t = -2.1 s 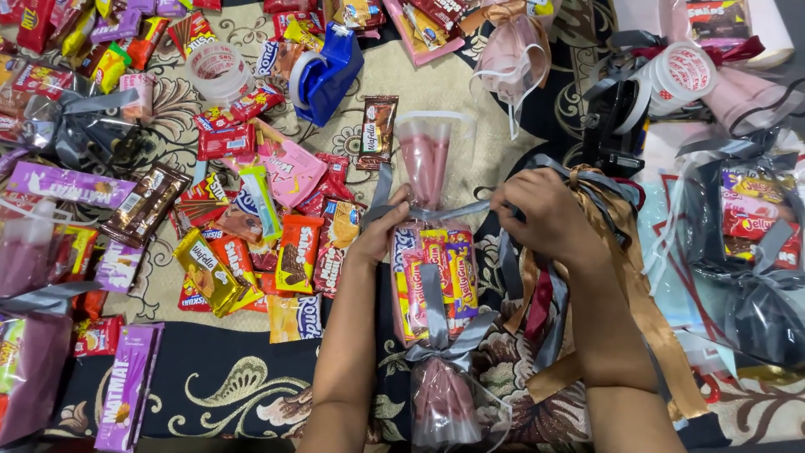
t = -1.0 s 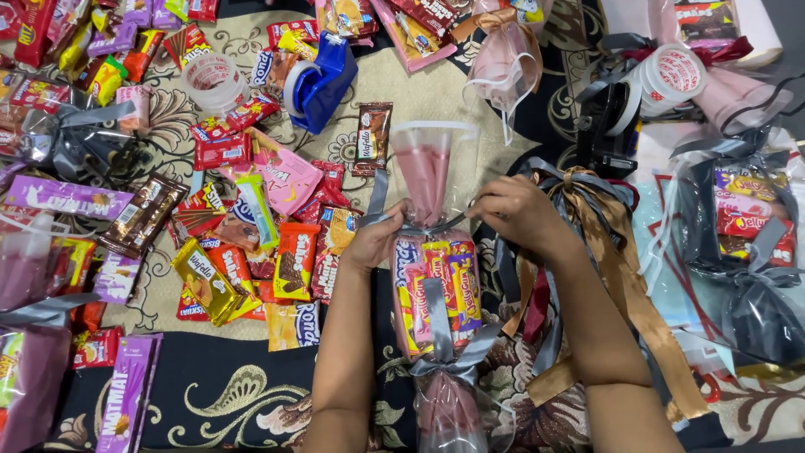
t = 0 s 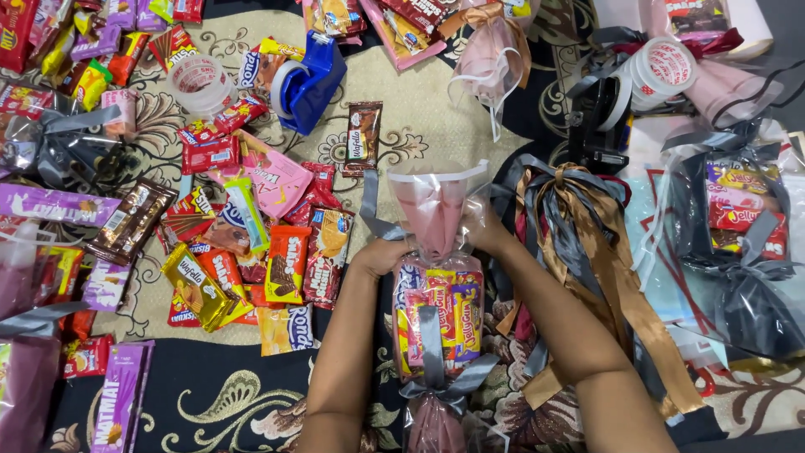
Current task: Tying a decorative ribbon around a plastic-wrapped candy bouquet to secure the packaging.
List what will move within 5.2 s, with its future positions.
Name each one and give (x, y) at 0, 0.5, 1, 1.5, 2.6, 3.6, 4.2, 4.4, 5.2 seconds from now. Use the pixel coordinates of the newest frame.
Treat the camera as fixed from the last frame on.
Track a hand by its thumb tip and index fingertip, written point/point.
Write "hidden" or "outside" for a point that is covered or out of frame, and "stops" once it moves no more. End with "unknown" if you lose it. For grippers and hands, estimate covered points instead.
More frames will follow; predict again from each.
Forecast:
gray satin ribbon: (395, 233) (397, 231) (392, 222) (379, 198) (414, 238) (387, 220) (422, 240) (435, 241) (387, 212)
left hand: (430, 239)/(438, 233) (434, 246)/(437, 235) (449, 229)/(446, 228) (426, 233)/(416, 235) (418, 235)/(406, 231) (413, 209)/(422, 207) (393, 198)/(408, 199) (388, 192)/(410, 197) (417, 224)/(423, 218)
right hand: (434, 229)/(443, 224) (490, 175)/(487, 172) (379, 174)/(367, 164) (367, 252)/(359, 263) (450, 300)/(459, 307) (474, 325)/(489, 339) (541, 318)/(555, 325) (571, 266)/(577, 283) (422, 174)/(425, 164)

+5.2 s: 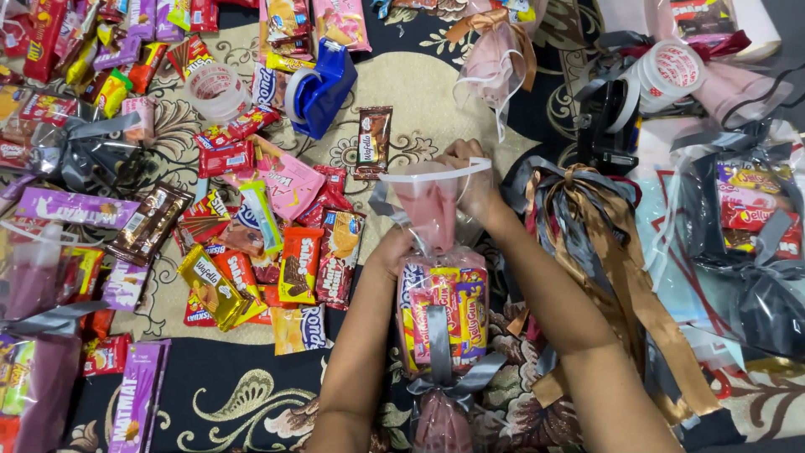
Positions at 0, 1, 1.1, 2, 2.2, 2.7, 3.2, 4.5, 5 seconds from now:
pink plastic-wrapped candy bouquet: (443, 307) (447, 303) (448, 299) (446, 281) (444, 280) (445, 278) (449, 278) (449, 257) (446, 259)
gray satin ribbon: (398, 216) (437, 243) (442, 239) (440, 216) (439, 212) (446, 212) (445, 207) (454, 191) (435, 199)
left hand: (426, 229)/(433, 223) (433, 225)/(435, 216) (436, 226)/(440, 213) (363, 192)/(355, 184) (381, 198)/(387, 191) (429, 203)/(404, 188) (471, 213)/(449, 200) (427, 208)/(448, 184) (423, 221)/(442, 222)
right hand: (432, 179)/(434, 169) (444, 224)/(448, 206) (447, 230)/(452, 213) (478, 192)/(477, 192) (474, 199)/(476, 199) (479, 189)/(479, 189) (458, 192)/(467, 189) (480, 194)/(483, 196) (444, 176)/(443, 163)

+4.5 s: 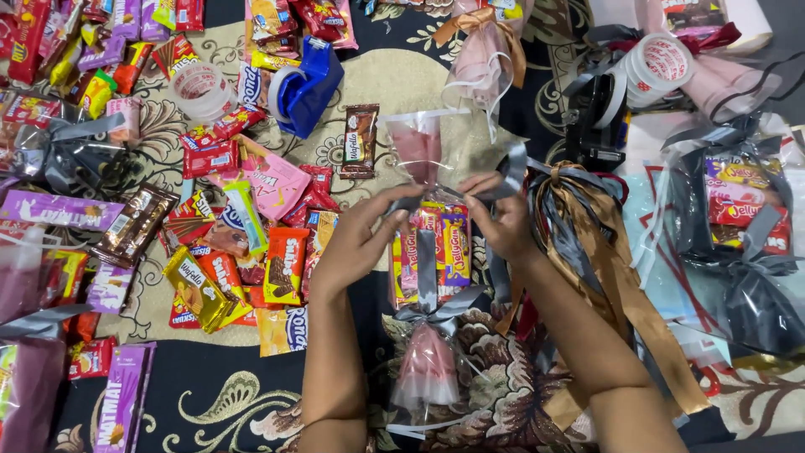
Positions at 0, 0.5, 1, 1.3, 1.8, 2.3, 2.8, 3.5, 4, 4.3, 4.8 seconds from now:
gray satin ribbon: (434, 193) (416, 201) (411, 203) (413, 195) (423, 192) (426, 189) (421, 195) (424, 190) (424, 190) (425, 191) (416, 196)
left hand: (404, 210)/(424, 185) (399, 224)/(419, 224) (392, 211)/(411, 219) (393, 211)/(407, 227) (421, 195)/(436, 162) (410, 183)/(430, 200) (403, 171)/(415, 183) (384, 178)/(390, 189) (390, 176)/(396, 189) (405, 184)/(404, 190) (335, 200)/(330, 210)
right hand: (462, 194)/(466, 197) (426, 176)/(425, 164) (411, 170)/(419, 169) (444, 171)/(442, 172) (431, 211)/(437, 215) (461, 185)/(455, 185) (447, 202)/(426, 204) (456, 179)/(435, 179) (447, 173)/(428, 179) (441, 177)/(428, 177) (491, 174)/(487, 184)

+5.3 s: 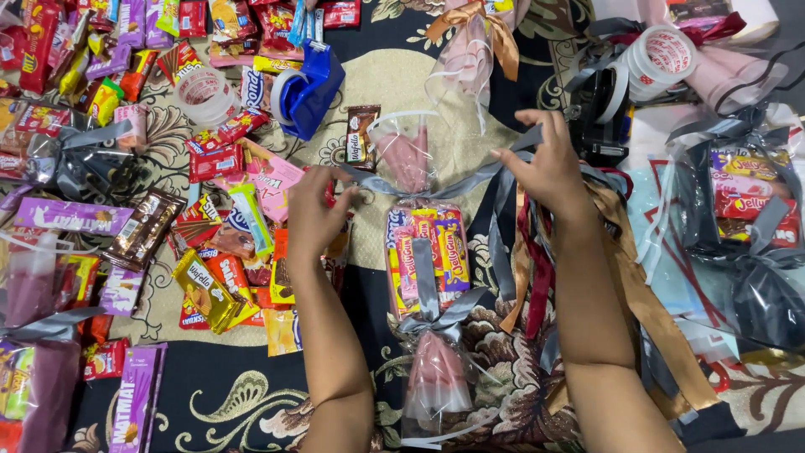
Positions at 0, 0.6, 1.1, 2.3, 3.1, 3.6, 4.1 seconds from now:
left hand: (357, 189)/(350, 181) (395, 200)/(396, 198) (386, 196)/(385, 199) (387, 200)/(389, 204) (393, 200)/(391, 189) (402, 199)/(407, 195) (417, 200)/(406, 180)
right hand: (495, 153)/(519, 117) (441, 189)/(447, 193) (460, 180)/(462, 185) (453, 193)/(467, 192) (453, 194)/(446, 180) (437, 204)/(434, 195) (418, 199)/(425, 190)

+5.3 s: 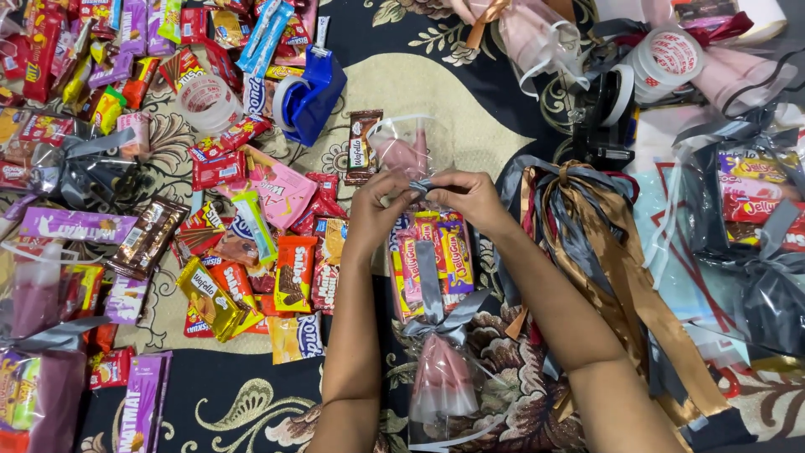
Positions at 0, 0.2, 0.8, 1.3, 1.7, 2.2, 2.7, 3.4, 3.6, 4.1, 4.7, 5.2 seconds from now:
left hand: (423, 193)/(419, 190) (421, 197)/(410, 197) (402, 200)/(419, 191) (408, 197)/(419, 189) (410, 198)/(417, 185) (420, 200)/(416, 192) (417, 191)/(420, 191) (416, 194)/(416, 189) (423, 196)/(422, 192) (410, 197)/(417, 192) (420, 204)/(409, 198) (415, 189)/(420, 194)

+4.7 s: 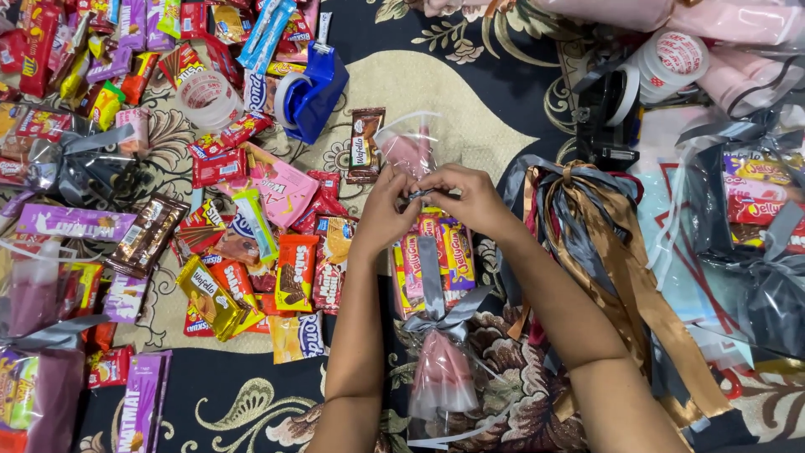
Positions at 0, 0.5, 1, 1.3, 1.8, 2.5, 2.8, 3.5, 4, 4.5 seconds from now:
left hand: (423, 204)/(412, 198) (418, 188)/(424, 193) (426, 187)/(423, 186) (413, 186)/(407, 190) (396, 202)/(376, 180) (404, 239)/(402, 222) (401, 237)/(395, 224) (399, 235)/(398, 222) (401, 187)/(392, 202) (392, 201)/(385, 203)
right hand: (423, 199)/(416, 185) (433, 190)/(431, 190) (427, 195)/(430, 197) (437, 193)/(444, 193) (462, 198)/(462, 174) (463, 172)/(460, 188) (435, 195)/(436, 190) (459, 217)/(460, 209) (440, 192)/(447, 191) (437, 194)/(441, 191)

